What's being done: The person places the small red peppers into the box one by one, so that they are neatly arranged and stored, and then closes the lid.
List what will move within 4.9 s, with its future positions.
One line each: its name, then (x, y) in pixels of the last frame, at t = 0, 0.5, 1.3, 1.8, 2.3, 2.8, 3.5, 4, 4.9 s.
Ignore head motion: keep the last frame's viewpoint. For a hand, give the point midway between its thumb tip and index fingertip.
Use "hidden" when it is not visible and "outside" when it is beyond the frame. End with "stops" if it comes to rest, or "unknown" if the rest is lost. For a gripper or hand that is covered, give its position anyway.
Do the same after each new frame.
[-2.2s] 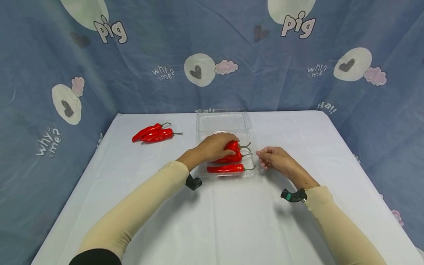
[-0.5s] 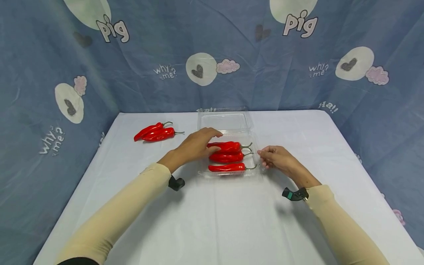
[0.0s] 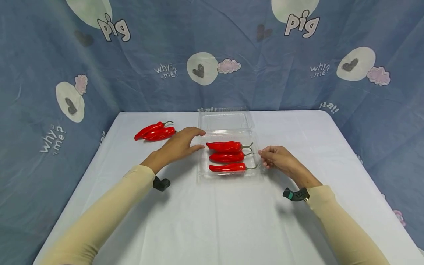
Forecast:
small red pepper: (160, 134) (160, 134) (162, 132) (163, 137) (163, 137) (167, 141) (180, 143) (187, 144) (207, 145)
left hand: (198, 141) (180, 137) (163, 133) (163, 138) (163, 139) (167, 142) (180, 144) (187, 145) (207, 147)

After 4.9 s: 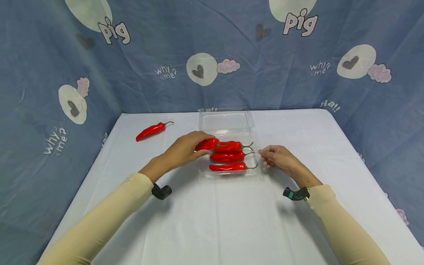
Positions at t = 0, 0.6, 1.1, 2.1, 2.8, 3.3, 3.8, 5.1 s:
small red pepper: (205, 145) (221, 150) (228, 154) (230, 158) (225, 158) stops
left hand: (206, 147) (221, 152) (228, 155) (231, 159) (223, 156) (212, 151) (193, 143) (156, 129)

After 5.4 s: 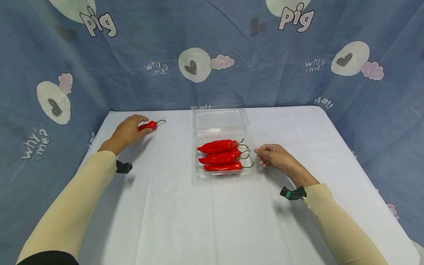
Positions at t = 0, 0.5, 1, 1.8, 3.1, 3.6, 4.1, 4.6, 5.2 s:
small red pepper: (143, 127) (144, 128) (146, 131) (157, 130) (194, 146) (208, 153) (220, 160) (225, 165) (223, 164)
left hand: (144, 126) (143, 129) (144, 131) (156, 130) (194, 147) (207, 156) (219, 160) (226, 166) (222, 162)

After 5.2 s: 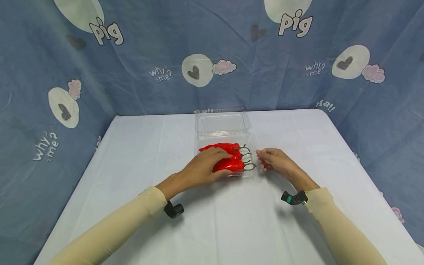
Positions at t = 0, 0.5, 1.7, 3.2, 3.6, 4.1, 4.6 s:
clear plastic box with hinged lid: (224, 146) (224, 146) (225, 146) (226, 151) (225, 153) stops
left hand: (224, 164) (195, 127) (191, 125) (186, 137) (186, 143) (186, 148) (185, 149)
right hand: (250, 155) (252, 166) (251, 174) unknown

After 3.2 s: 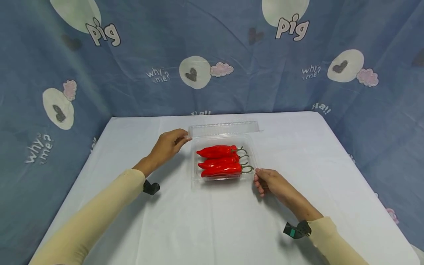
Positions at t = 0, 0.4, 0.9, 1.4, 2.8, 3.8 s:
left hand: (184, 139) (184, 145) (184, 150) (182, 151) (185, 177) (190, 180)

